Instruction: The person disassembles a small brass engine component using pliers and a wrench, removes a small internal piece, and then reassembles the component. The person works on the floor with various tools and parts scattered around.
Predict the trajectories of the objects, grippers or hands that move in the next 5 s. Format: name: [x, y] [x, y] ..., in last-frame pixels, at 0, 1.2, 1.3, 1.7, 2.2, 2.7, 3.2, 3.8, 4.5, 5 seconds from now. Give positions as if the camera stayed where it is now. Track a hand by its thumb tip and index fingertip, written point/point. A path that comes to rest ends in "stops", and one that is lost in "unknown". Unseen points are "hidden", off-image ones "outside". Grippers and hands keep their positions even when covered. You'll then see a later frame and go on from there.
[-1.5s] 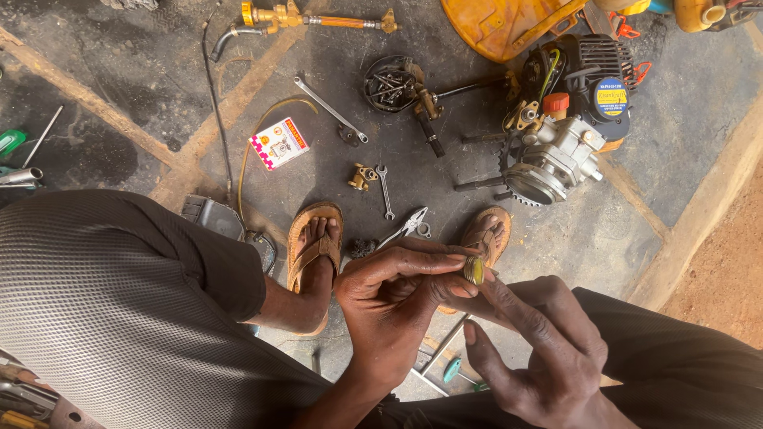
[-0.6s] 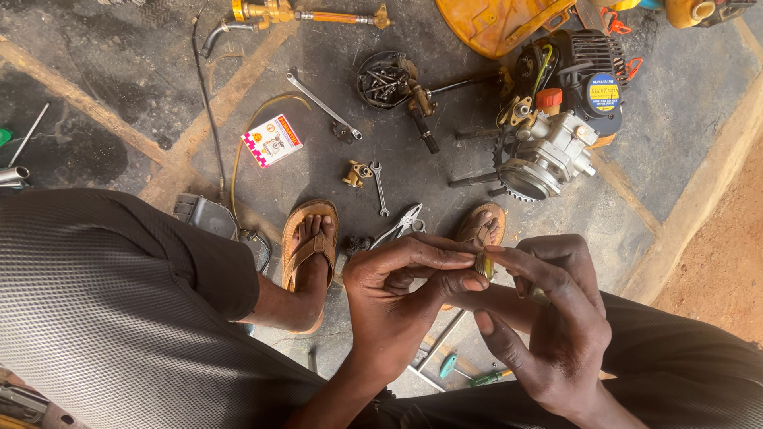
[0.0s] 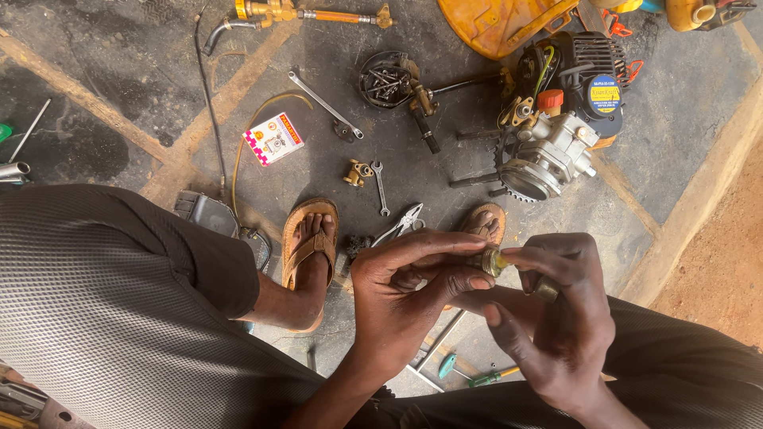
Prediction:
left hand: [472, 269]/[476, 237] [463, 266]/[471, 248] [459, 264]/[472, 245] [457, 261]/[471, 238] [468, 267]/[469, 242] [464, 265]/[464, 239] [460, 262]/[463, 240] [465, 269]/[467, 249] [464, 278]/[467, 258] [467, 276]/[465, 255]
right hand: [483, 308]/[515, 256] [480, 311]/[508, 249] [477, 312]/[504, 247] [482, 312]/[502, 248] [490, 312]/[519, 251] [465, 317]/[488, 250] [493, 306]/[512, 263] [474, 308]/[495, 261] [480, 305]/[492, 276] [500, 315]/[512, 282]

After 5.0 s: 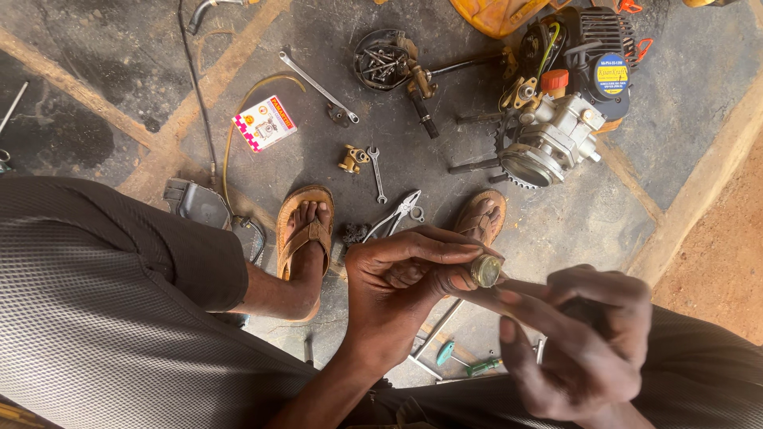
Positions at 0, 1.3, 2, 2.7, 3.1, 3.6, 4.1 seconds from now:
small brass cylindrical valve: [485, 271] [479, 263] [475, 245] [479, 259] [478, 256] stops
left hand: [468, 274]/[465, 252] [460, 265]/[463, 246] [447, 252]/[450, 237] [457, 260]/[461, 246] [456, 260]/[458, 244] [450, 257]/[449, 242] [450, 257]/[453, 242]
right hand: [500, 314]/[514, 282] [469, 311]/[495, 252] [488, 298]/[511, 261] [478, 288]/[489, 260] [467, 299]/[489, 251] [488, 298]/[507, 258] [493, 303]/[514, 267]

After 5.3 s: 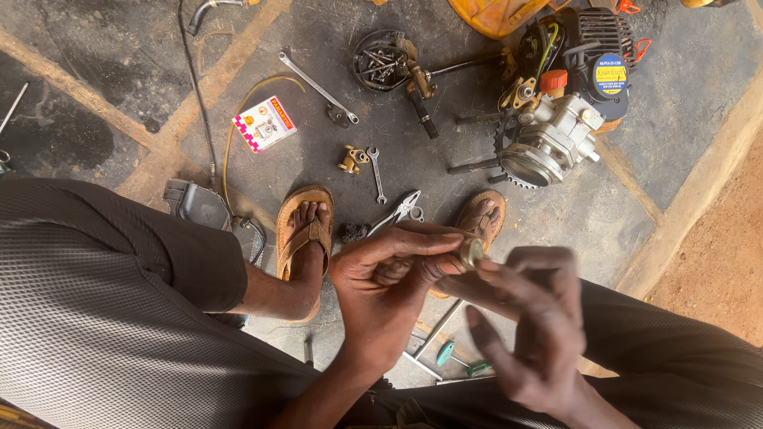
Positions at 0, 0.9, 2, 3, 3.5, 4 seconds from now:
small brass cylindrical valve: [471, 253] [476, 254] [469, 243] [484, 251] [495, 261] [489, 251]
small brass cylindrical valve: hidden [519, 288] hidden [525, 284] [506, 297] [497, 286]
left hand: [452, 257]/[452, 240] [453, 258]/[453, 243] [473, 250]/[467, 212] [475, 275]/[486, 231] [483, 274]/[498, 244] [485, 264]/[491, 242]
right hand: [471, 312]/[492, 265] [476, 323]/[495, 240] [477, 276]/[475, 237] [513, 299]/[548, 281] [488, 313]/[508, 296] [486, 307]/[495, 293]

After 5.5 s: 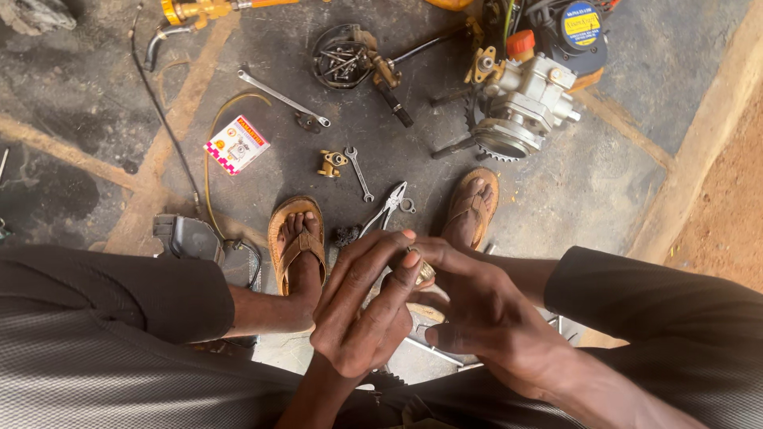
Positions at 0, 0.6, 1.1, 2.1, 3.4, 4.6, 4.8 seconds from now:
small brass cylindrical valve: [417, 265] [423, 264] [425, 249] [426, 255] [429, 262] stops
left hand: [403, 261]/[411, 249] [413, 269]/[414, 255] [419, 255]/[418, 239] [417, 272]/[425, 234] [422, 271]/[427, 244] stops
right hand: [428, 344]/[393, 257] [431, 311]/[415, 252] [466, 310]/[457, 250] [445, 316]/[436, 258] [458, 289]/[448, 265] [453, 298]/[436, 268] [452, 299]/[434, 268]

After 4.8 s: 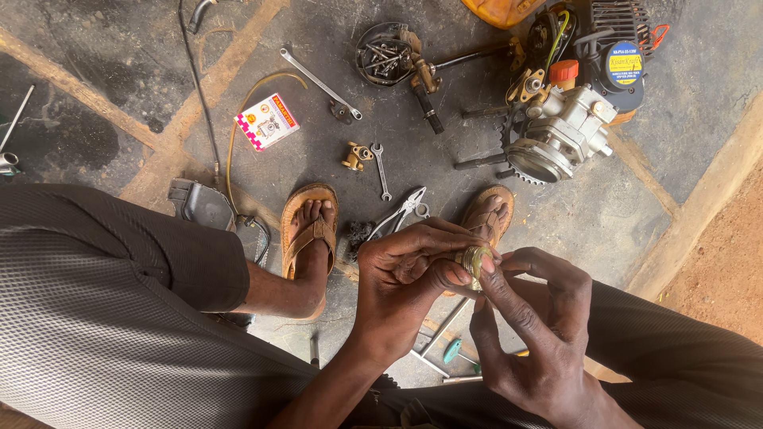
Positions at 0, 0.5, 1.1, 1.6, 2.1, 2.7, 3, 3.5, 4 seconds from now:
small brass cylindrical valve: [475, 260] [477, 265] [479, 266] [473, 264] [451, 257] [457, 256] [456, 256] [458, 255] [453, 252]
small brass cylindrical valve: [476, 284] [476, 288] [482, 289] [474, 289] [459, 279] [467, 278] [464, 281] [468, 274] [457, 273]
left hand: [467, 267]/[471, 243] [467, 277]/[474, 248] [467, 277]/[475, 250] [469, 274]/[475, 249] [445, 266]/[461, 249] [453, 264]/[457, 240] [450, 268]/[456, 246] [448, 263]/[456, 243] [449, 261]/[451, 244]
right hand: [483, 301]/[480, 266] [501, 301]/[488, 275] [456, 338]/[487, 262] [446, 335]/[476, 263] [469, 333]/[480, 285] [553, 352]/[465, 262] [523, 355]/[464, 266] [474, 310]/[488, 273] [452, 312]/[473, 285]

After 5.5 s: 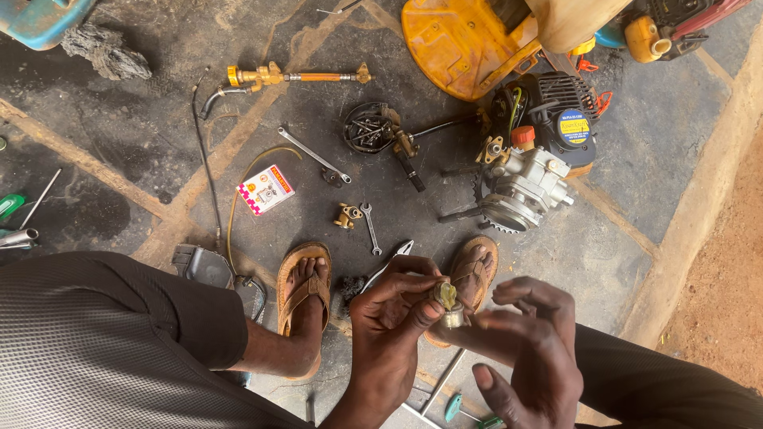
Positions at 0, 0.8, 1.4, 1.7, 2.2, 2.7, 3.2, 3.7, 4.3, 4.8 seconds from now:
right hand: [469, 362]/[476, 317] [436, 381]/[456, 297] [434, 365]/[466, 312] [439, 364]/[459, 316] [448, 368]/[455, 301] [456, 388]/[455, 315] [465, 386]/[461, 296] [442, 400]/[453, 300] [465, 344]/[508, 292] [474, 323]/[478, 272]

